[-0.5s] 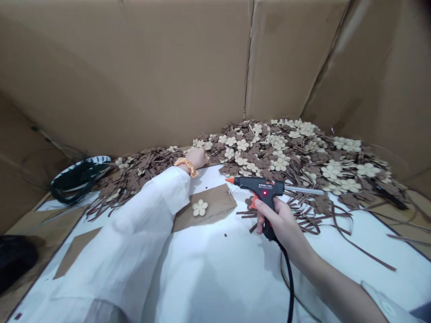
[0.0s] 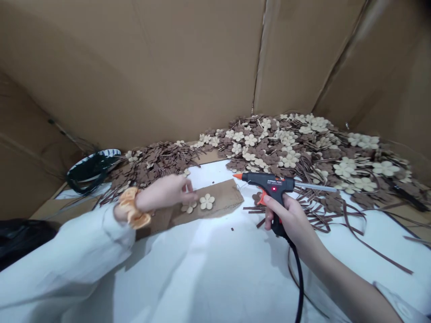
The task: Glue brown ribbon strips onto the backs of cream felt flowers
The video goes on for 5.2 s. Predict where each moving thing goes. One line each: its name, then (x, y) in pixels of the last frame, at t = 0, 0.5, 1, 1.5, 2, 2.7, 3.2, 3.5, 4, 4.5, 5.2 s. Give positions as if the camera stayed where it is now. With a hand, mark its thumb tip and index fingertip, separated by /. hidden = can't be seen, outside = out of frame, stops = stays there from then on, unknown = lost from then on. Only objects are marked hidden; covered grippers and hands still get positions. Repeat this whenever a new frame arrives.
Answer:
black and orange hot glue gun: (273, 187) (270, 186) (271, 187) (272, 188) (273, 188) (269, 192) (275, 187) (307, 187) (335, 177) (330, 177) (306, 185)
bunch of brown ribbon strips: (257, 210) (257, 210) (257, 210) (257, 210) (257, 210) (257, 210) (257, 210) (257, 210) (286, 209) (241, 187) (216, 229)
left hand: (197, 193)/(191, 194) (218, 151)/(218, 145) (210, 143)/(211, 143) (220, 194)/(234, 188) (208, 181)/(206, 181) unknown
right hand: (260, 193)/(266, 205) (259, 193)/(262, 203) (261, 194)/(264, 206) (261, 195)/(267, 208) (260, 194)/(266, 206) (259, 200)/(255, 205) (264, 194)/(260, 200) (294, 188)/(292, 212) (319, 180)/(311, 194) (317, 181)/(310, 195) (294, 189)/(296, 208)

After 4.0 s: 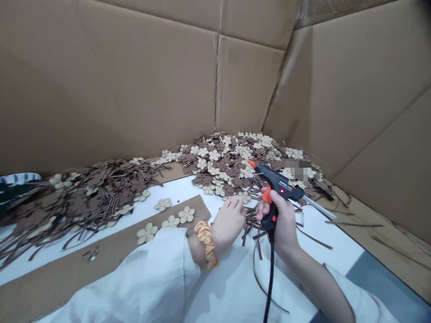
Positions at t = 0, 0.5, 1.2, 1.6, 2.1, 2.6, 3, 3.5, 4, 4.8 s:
black and orange hot glue gun: (279, 187) (276, 187) (261, 195) (223, 204) (189, 207) (185, 214) (184, 218) stops
cream felt flower: (147, 233) (147, 233) (147, 233) (149, 238) (156, 230) stops
bunch of brown ribbon strips: (251, 220) (208, 206) (183, 258) (179, 255) stops
left hand: (247, 221)/(246, 214) (211, 194)/(208, 205) (174, 264)/(173, 276) (146, 241)/(147, 234) (158, 237)/(154, 224) (157, 239)/(150, 220) (153, 237)/(154, 220) stops
right hand: (269, 190)/(266, 203) (268, 191)/(265, 204) (253, 201)/(256, 218) (211, 214)/(214, 224) (180, 218)/(186, 225) (178, 224)/(186, 234) (177, 229)/(185, 236) (178, 229)/(183, 236) (178, 230)/(180, 229) (179, 230)/(182, 230)

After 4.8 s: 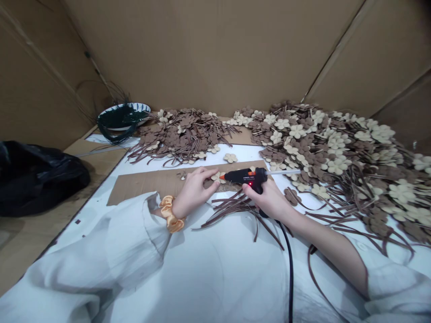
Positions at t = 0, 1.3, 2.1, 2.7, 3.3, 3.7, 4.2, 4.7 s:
black and orange hot glue gun: (250, 179) (273, 174) (272, 177) stops
left hand: (220, 181)/(219, 170) (219, 181)/(219, 170) (220, 181)/(219, 170) (220, 181)/(219, 170) (220, 181)/(219, 170) (221, 182)/(219, 169) (240, 180)/(242, 169) (238, 181)/(240, 172)
right hand: (243, 186)/(242, 187) (262, 182)/(261, 188) (264, 185)/(263, 195) (264, 185)/(261, 190) (265, 185)/(262, 191) (264, 186)/(263, 194) (263, 187)/(269, 198) (268, 188)/(274, 200)

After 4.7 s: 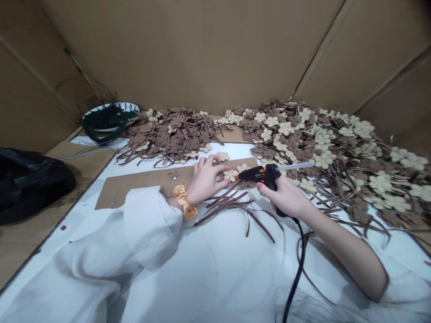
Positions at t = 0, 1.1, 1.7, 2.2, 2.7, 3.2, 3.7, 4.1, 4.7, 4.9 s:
black and orange hot glue gun: (263, 176) (277, 172) (276, 172) (277, 173) (276, 172) (304, 165) (310, 162) (311, 163) (312, 162) (315, 165)
cream felt flower: (223, 156) hidden hidden hidden hidden hidden (224, 157) (225, 156) (225, 153) (231, 151)
left hand: (230, 179)/(232, 170) (245, 172)/(245, 165) (245, 173)/(245, 166) (246, 173)/(245, 166) (246, 173)/(245, 166) (240, 159)/(237, 149) (222, 160)/(225, 153) (228, 160)/(227, 151) (227, 157)/(229, 146) (235, 157)/(234, 144)
right hand: (259, 184)/(264, 196) (268, 179)/(274, 192) (268, 179)/(277, 196) (268, 179)/(278, 197) (268, 180)/(274, 193) (289, 171)/(291, 184) (295, 167)/(287, 174) (296, 166)/(286, 174) (296, 166)/(290, 176) (298, 169)/(291, 181)

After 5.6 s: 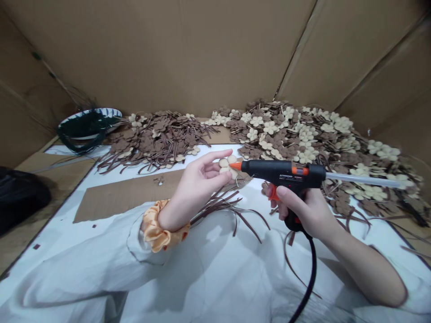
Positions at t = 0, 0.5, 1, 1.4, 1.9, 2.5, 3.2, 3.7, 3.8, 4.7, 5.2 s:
black and orange hot glue gun: (291, 178) (293, 179) (293, 179) (294, 179) (293, 184) (290, 194) (298, 183) (291, 190) (292, 190) (288, 192) (288, 192)
cream felt flower: (228, 166) (227, 164) (228, 165) (228, 165) (228, 165) (229, 168) (210, 152) (213, 154) stops
left hand: (238, 175)/(234, 152) (239, 174)/(230, 154) (239, 174)/(230, 154) (238, 174)/(228, 153) (232, 170)/(229, 153) (230, 172)/(221, 160) (210, 155)/(207, 148) (206, 161)/(203, 168) (209, 196)/(205, 198) (211, 207)/(215, 207) (214, 214)/(212, 219)
right hand: (272, 188)/(275, 201) (274, 188)/(283, 209) (275, 189)/(284, 214) (274, 189)/(286, 211) (275, 199)/(284, 214) (278, 204)/(283, 222) (280, 192)/(288, 198) (282, 196)/(300, 210) (282, 196)/(303, 212) (222, 210)/(217, 206) (219, 210)/(210, 213)

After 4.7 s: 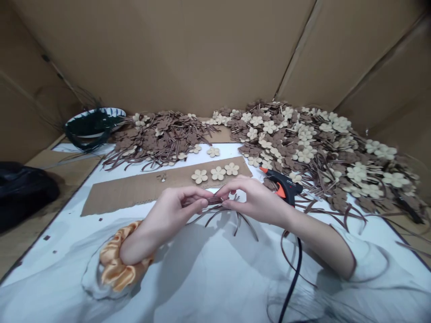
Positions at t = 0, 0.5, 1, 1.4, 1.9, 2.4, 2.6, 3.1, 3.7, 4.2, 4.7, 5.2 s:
cream felt flower: (199, 176) (199, 176) (199, 176) (199, 176) (199, 176) (199, 176) (199, 176) (199, 176) (199, 176) (199, 176) (202, 178) (208, 181)
folded brown ribbon strip: (213, 201) (215, 206) (210, 218) (216, 217) (224, 220) (217, 206) (217, 200) (217, 193) (216, 192) (229, 191) (230, 204) (225, 203)
left hand: (212, 201)/(215, 201) (215, 208)/(212, 213) (221, 205)/(213, 216) (222, 201)/(210, 202) (222, 199)/(216, 203) (212, 185)/(209, 196) (212, 182)/(210, 192) (215, 175)/(214, 186) (212, 177)/(211, 186) (199, 172)/(200, 171) (197, 182)/(201, 172) (208, 185)/(207, 179)
right hand: (222, 204)/(217, 201) (219, 204)/(211, 207) (217, 204)/(216, 210) (218, 202)/(216, 211) (214, 204)/(218, 218) (218, 211)/(212, 210) (219, 196)/(213, 202) (212, 188)/(213, 191) (212, 186)/(212, 187) (219, 181)/(221, 185) (221, 199)/(221, 201) (214, 197)/(216, 200)

